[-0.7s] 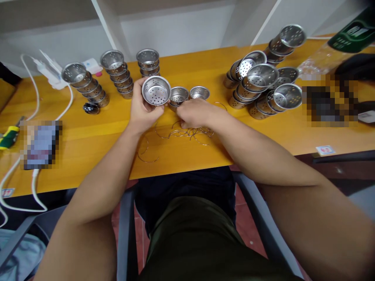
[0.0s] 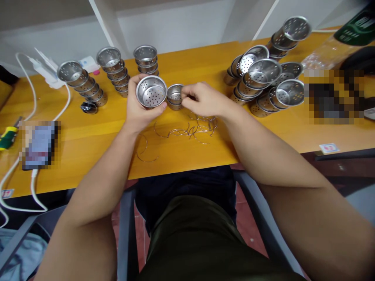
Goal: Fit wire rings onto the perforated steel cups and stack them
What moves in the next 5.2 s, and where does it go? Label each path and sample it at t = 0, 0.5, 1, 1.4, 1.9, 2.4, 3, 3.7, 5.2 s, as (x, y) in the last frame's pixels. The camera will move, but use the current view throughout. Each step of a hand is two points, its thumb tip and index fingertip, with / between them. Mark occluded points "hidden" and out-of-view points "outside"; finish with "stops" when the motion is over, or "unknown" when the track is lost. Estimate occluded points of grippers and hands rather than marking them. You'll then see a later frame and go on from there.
perforated steel cup: (151, 92) (154, 92) (158, 93) (170, 99) (167, 98) (169, 100) (163, 102) (163, 101) (158, 95)
thin wire ring: hidden (180, 79) (183, 68) (171, 81) (175, 85) (175, 88) hidden hidden hidden
left hand: (169, 102)/(150, 79) (167, 108)/(152, 79) (161, 117)/(153, 82) (175, 124)/(166, 90) (174, 121)/(164, 88) (179, 123)/(168, 88) (174, 121)/(168, 93) (174, 117)/(164, 91) (170, 107)/(157, 81)
right hand: (181, 101)/(181, 108) (174, 83)/(178, 81) (179, 73)/(177, 74) (167, 87)/(168, 84) (175, 92)/(176, 91) (169, 96)/(172, 93) (170, 115)/(175, 105) (167, 112)/(173, 105) (164, 113)/(160, 100)

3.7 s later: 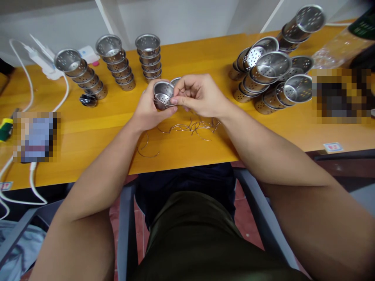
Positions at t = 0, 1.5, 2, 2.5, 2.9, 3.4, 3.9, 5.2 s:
perforated steel cup: (164, 94) (159, 88) (190, 68) (315, 85) (303, 82) (303, 76) (310, 76) (310, 76)
perforated steel cup: (146, 94) (146, 94) (146, 94) (146, 94) (146, 94) (146, 94) (153, 96) (161, 88)
left hand: (175, 112)/(166, 84) (172, 101)/(159, 74) (175, 113)/(162, 66) (177, 106)/(167, 75) (176, 106)/(166, 77) (175, 109)/(165, 77) (168, 106)/(146, 72) (171, 103)/(157, 73)
right hand: (169, 105)/(175, 99) (166, 107)/(162, 93) (178, 93)/(183, 37) (281, 94)/(329, 64) (265, 102)/(308, 57) (268, 90)/(295, 58) (283, 76)/(289, 53) (199, 119)/(203, 118)

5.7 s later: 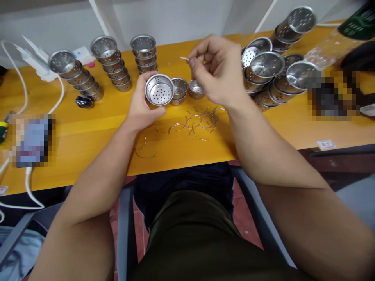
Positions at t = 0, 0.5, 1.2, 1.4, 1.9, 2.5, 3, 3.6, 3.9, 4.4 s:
perforated steel cup: (159, 91) (162, 94) (161, 90) (159, 90) (161, 93) (167, 95) (165, 97) (164, 98) (164, 97) (160, 94)
thin wire ring: (186, 59) (176, 74) (187, 72) (188, 63) (176, 72) (174, 83) hidden hidden hidden hidden
left hand: (169, 110)/(157, 75) (160, 113)/(161, 83) (170, 113)/(157, 79) (165, 114)/(156, 78) (175, 113)/(159, 81) (179, 115)/(166, 84) (178, 116)/(169, 89) (174, 123)/(166, 87) (175, 121)/(167, 87) (174, 112)/(161, 79)
right hand: (182, 63)/(185, 64) (168, 87)/(177, 83) (174, 73)/(181, 79) (184, 60)/(191, 70) (175, 77)/(172, 75) (166, 89)/(170, 86) (164, 94)/(170, 97) (166, 108)/(174, 101) (166, 109)/(174, 101) (169, 103)/(164, 99)

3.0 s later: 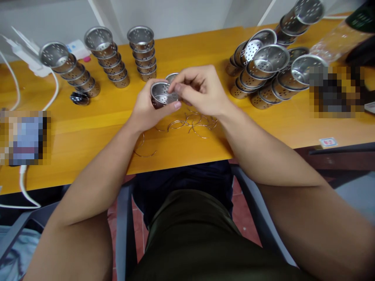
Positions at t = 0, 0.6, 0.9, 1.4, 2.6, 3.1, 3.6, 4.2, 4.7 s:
perforated steel cup: (163, 94) (163, 94) (162, 94) (159, 89) hidden hidden (325, 55) stops
perforated steel cup: (199, 83) (199, 83) (199, 83) (199, 83) (199, 83) (199, 83) (199, 83) (193, 49) (154, 83)
left hand: (177, 114)/(168, 85) (173, 121)/(165, 83) (175, 118)/(166, 83) (174, 109)/(159, 75) (171, 102)/(159, 73) (171, 104)/(159, 74) (169, 103)/(158, 74) (172, 108)/(155, 67) (167, 100)/(152, 66)
right hand: (162, 89)/(169, 93) (165, 105)/(173, 97) (164, 106)/(173, 97) (168, 100)/(163, 96) unknown

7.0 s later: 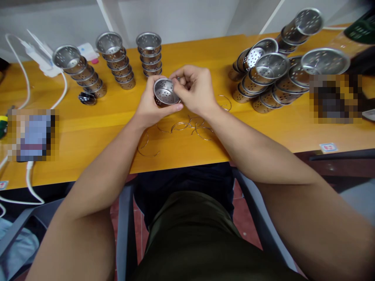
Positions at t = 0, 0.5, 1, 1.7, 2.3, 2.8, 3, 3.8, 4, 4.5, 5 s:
perforated steel cup: (167, 93) (160, 93) (162, 94) (163, 93) (160, 87) (159, 86) (161, 86) (210, 79) (209, 77) (212, 79) (212, 79)
perforated steel cup: (181, 87) (181, 87) (181, 87) (181, 87) (181, 87) (181, 87) (181, 87) (181, 87) (179, 95) (174, 91) (172, 90)
perforated steel cup: (181, 99) (181, 99) (181, 99) (181, 99) (181, 99) (181, 99) (181, 99) (181, 99) (180, 107) (173, 101) (171, 100)
left hand: (182, 110)/(166, 81) (170, 103)/(167, 90) (172, 116)/(167, 86) (174, 109)/(164, 85) (172, 107)/(157, 72) (171, 105)/(157, 72) (172, 104)/(157, 72) (178, 111)/(172, 95) (176, 109)/(168, 95) (176, 107)/(167, 80) (173, 108)/(165, 79)
right hand: (161, 82)/(166, 83) (166, 95)/(171, 96) (165, 100)/(174, 95) (166, 104)/(168, 93) (160, 107)/(160, 90) (160, 108)/(159, 96) (160, 109)/(157, 87) (198, 89)/(212, 77) (193, 86)/(205, 71) (169, 107)/(169, 85) (169, 107)/(168, 84)

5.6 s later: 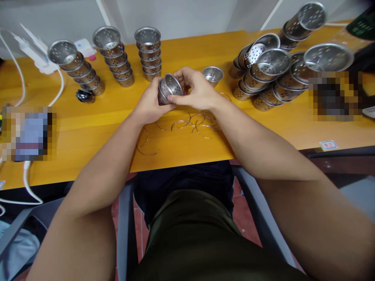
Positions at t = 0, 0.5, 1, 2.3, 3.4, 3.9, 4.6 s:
perforated steel cup: (172, 87) (169, 86) (179, 89) stops
perforated steel cup: (164, 93) (163, 95) (151, 78) (154, 75) (154, 76) (153, 76) (163, 85)
thin wire ring: hidden hidden hidden (172, 113) (172, 108) (171, 76) (176, 74)
left hand: (177, 108)/(168, 83) (174, 110)/(169, 82) (164, 90)/(150, 57) (165, 89)/(149, 58) (161, 92)/(148, 61) (160, 92)/(149, 60) (173, 108)/(163, 74)
right hand: (164, 103)/(167, 84) (170, 103)/(166, 79) (177, 100)/(175, 86) (178, 118)/(176, 115) (175, 110)/(173, 111) (165, 82)/(167, 82) (171, 79)/(172, 78)

